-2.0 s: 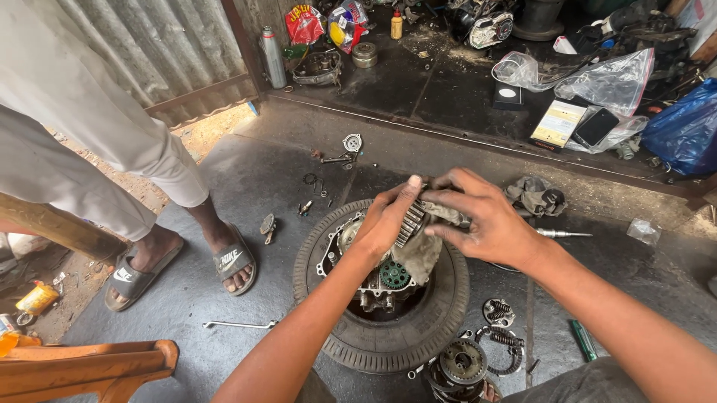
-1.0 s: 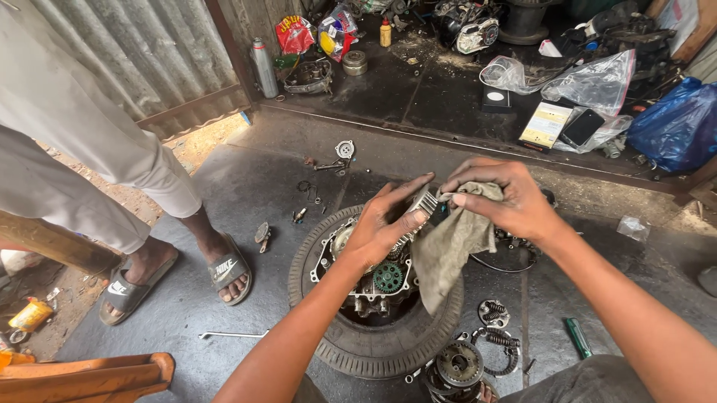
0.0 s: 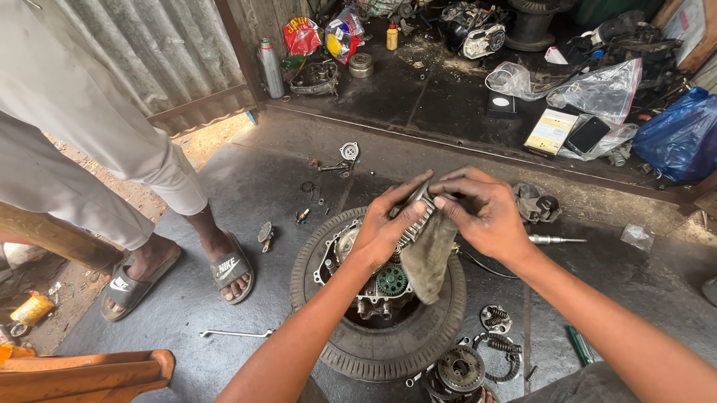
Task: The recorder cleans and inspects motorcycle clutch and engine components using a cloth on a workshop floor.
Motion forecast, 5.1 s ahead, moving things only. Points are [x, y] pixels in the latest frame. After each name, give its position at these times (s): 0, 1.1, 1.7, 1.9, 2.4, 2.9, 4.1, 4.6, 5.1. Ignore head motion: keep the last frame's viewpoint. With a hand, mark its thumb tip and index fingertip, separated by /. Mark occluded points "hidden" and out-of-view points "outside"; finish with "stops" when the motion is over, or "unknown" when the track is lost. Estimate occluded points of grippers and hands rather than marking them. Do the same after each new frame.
toothed metal clutch hub: [414, 215] [409, 216] [399, 204] [407, 211] [412, 214] [411, 217] [417, 212] [415, 216] [413, 218]
dirty grey-beige cleaning cloth: [430, 252] [419, 246] [444, 226] [418, 236] [429, 262] [418, 258] [442, 209] [442, 242] [434, 239]
left hand: [428, 210]/[429, 173] [422, 208]/[424, 169] [402, 198]/[405, 164] [418, 206]/[417, 167] [412, 196]/[418, 171] [415, 195]/[423, 173] [413, 210]/[426, 165] [425, 219]/[423, 178] [424, 215]/[420, 178]
right hand: [438, 202]/[433, 188] [438, 213]/[426, 192] [455, 193]/[446, 177] [434, 213]/[425, 196] [442, 225]/[439, 217] [423, 229]/[426, 204] [455, 181]/[461, 164] [430, 202]/[445, 187] [433, 206]/[437, 187]

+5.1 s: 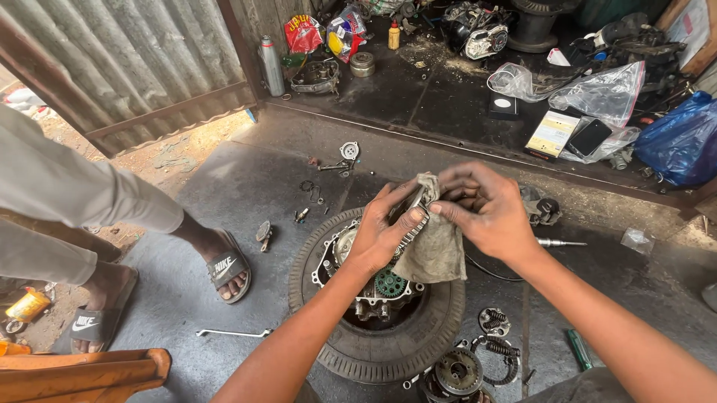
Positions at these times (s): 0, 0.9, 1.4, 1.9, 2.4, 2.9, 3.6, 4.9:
dirty grey-beige cleaning cloth: [434, 241] [453, 243] [438, 252] [433, 252] [446, 265] [444, 257] [429, 261] [432, 264]
left hand: [425, 216]/[420, 179] [424, 213]/[425, 168] [431, 212]/[426, 173] [423, 204]/[419, 171] [423, 207]/[423, 173] [421, 202]/[423, 175] [410, 196]/[420, 167] [430, 229]/[433, 179]
right hand: [433, 207]/[437, 188] [449, 203]/[455, 190] [435, 212]/[432, 199] [446, 214]/[443, 203] [432, 215]/[425, 199] [443, 225]/[429, 213] [428, 222]/[418, 197] [439, 210]/[437, 201]

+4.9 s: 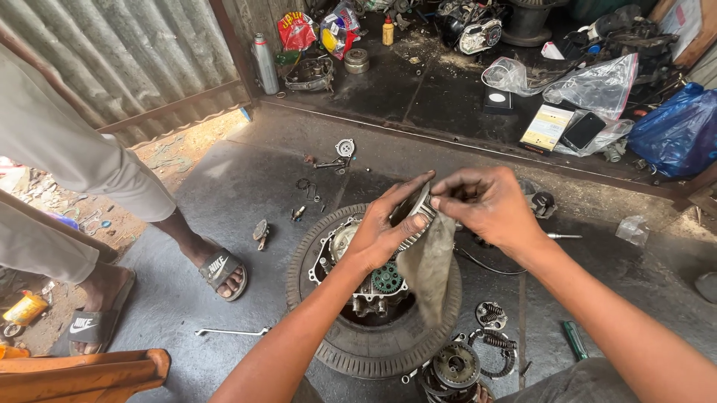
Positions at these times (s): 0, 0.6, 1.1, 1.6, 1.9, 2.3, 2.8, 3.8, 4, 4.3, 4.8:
toothed metal clutch hub: [416, 213] [412, 213] [396, 188] [404, 206] [397, 194] [403, 203] [405, 203] [402, 197] [406, 203] [404, 211] [402, 207]
dirty grey-beige cleaning cloth: [430, 260] [429, 246] [445, 271] [408, 254] [423, 272] [413, 241] [419, 270] [434, 259] [419, 257] [393, 259] [426, 258]
left hand: [428, 225]/[431, 173] [424, 216]/[427, 171] [393, 197]/[403, 150] [416, 219]/[417, 162] [400, 200]/[404, 155] [405, 216]/[414, 160] [408, 211]/[415, 161] [397, 192]/[406, 157] [399, 187]/[408, 158] [407, 194]/[413, 161] [405, 196]/[410, 162]
right hand: [437, 204]/[435, 196] [438, 202]/[429, 188] [451, 206]/[437, 196] [431, 216]/[414, 193] [438, 215]/[424, 197] [426, 207]/[413, 191] [435, 221]/[416, 203] [418, 212]/[414, 201] [429, 203]/[420, 194] [430, 203]/[419, 187] [426, 210]/[415, 194]

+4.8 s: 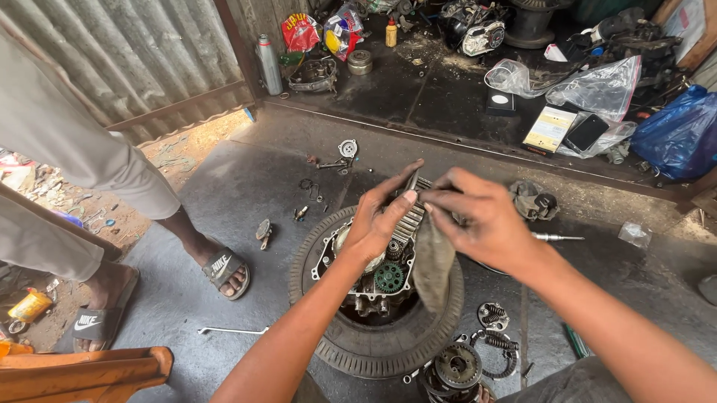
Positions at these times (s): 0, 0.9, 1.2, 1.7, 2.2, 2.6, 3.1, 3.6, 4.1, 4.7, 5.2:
toothed metal clutch hub: [409, 207] [399, 199] [393, 196] [388, 202] [389, 210] [389, 211] [385, 209] [371, 217] [392, 204] [414, 191] [355, 183]
dirty grey-beige cleaning cloth: [432, 257] [416, 246] [427, 273] [403, 351] [409, 346] [445, 341] [392, 169] [406, 187] [384, 159] [397, 147] [376, 241]
left hand: [413, 196]/[417, 163] [380, 172]/[408, 157] [359, 170]/[399, 153] [364, 178]/[391, 163] [371, 185]/[396, 169] [369, 188]/[395, 171] [363, 183]/[392, 182] [357, 182]/[393, 181] [367, 180]/[394, 177] [419, 199]/[399, 144] [326, 171]/[347, 159]
right hand: [433, 210]/[422, 194] [468, 169]/[462, 160] [451, 208]/[447, 201] [433, 288]/[423, 292] [427, 366]/[404, 340] [432, 316]/[433, 313] [395, 213]/[388, 167] [376, 253]/[357, 229] [396, 169]/[378, 159] [432, 161]/[409, 163] [377, 231]/[374, 209]

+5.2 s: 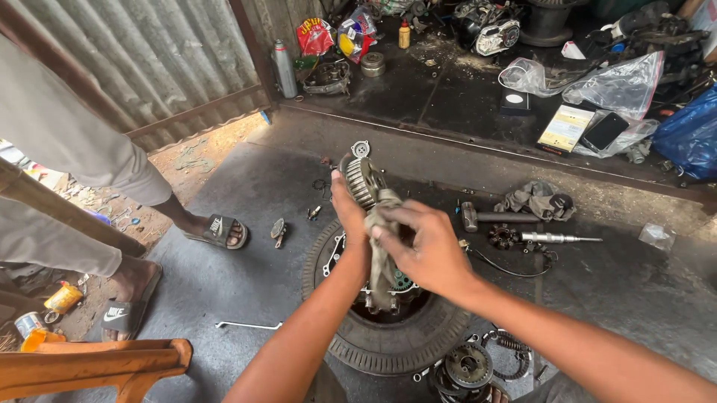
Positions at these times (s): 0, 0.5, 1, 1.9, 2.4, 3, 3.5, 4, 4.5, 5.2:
toothed metal clutch hub: [363, 185] [396, 204] [395, 185] [380, 181] [417, 197] [436, 201] [422, 213] [433, 209] [432, 210] [395, 185]
dirty grey-beige cleaning cloth: [382, 241] [400, 190] [404, 218] [431, 250] [427, 239] [450, 182] [429, 171] [436, 156] [460, 169] [543, 135]
left hand: [334, 173]/[355, 161] [374, 173]/[391, 171] [355, 170]/[397, 153] [339, 170]/[381, 152] [386, 172]/[408, 161] [453, 205]/[432, 154] [379, 175]/[432, 180] [395, 174]/[432, 177] [403, 174]/[436, 182] [347, 172]/[385, 163]
right hand: [383, 231]/[380, 210] [399, 218]/[392, 190] [426, 236]/[407, 228] [418, 221]/[410, 213] [448, 179]/[420, 191] [442, 185]/[440, 165] [432, 189]/[431, 175] [433, 190]/[437, 149] [445, 185]/[460, 170] [593, 102]/[568, 98]

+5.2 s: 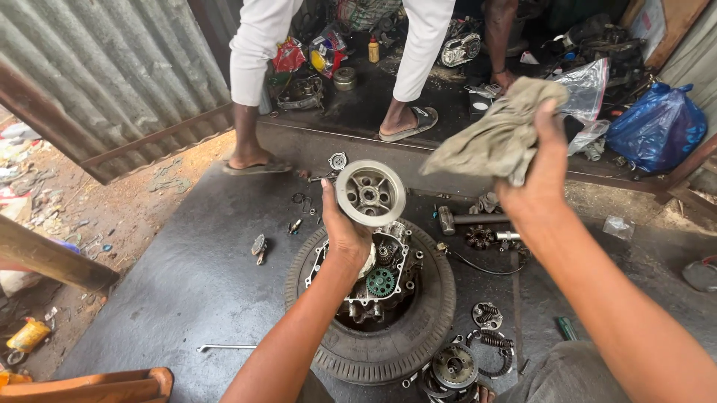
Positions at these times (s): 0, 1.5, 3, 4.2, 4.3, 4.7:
toothed metal clutch hub: [370, 193] [388, 203] [406, 208] [397, 207] stops
dirty grey-beige cleaning cloth: [499, 137] [434, 200] [429, 176] [429, 263] [425, 264] [431, 257]
left hand: [322, 183]/[359, 172] [364, 176]/[385, 166] [386, 181]/[404, 169] [372, 183]/[393, 172] stops
right hand: [540, 104]/[520, 102] [431, 206]/[429, 186] [433, 199]/[414, 180] [425, 217]/[417, 185] [425, 217]/[420, 186] [427, 209]/[414, 169]

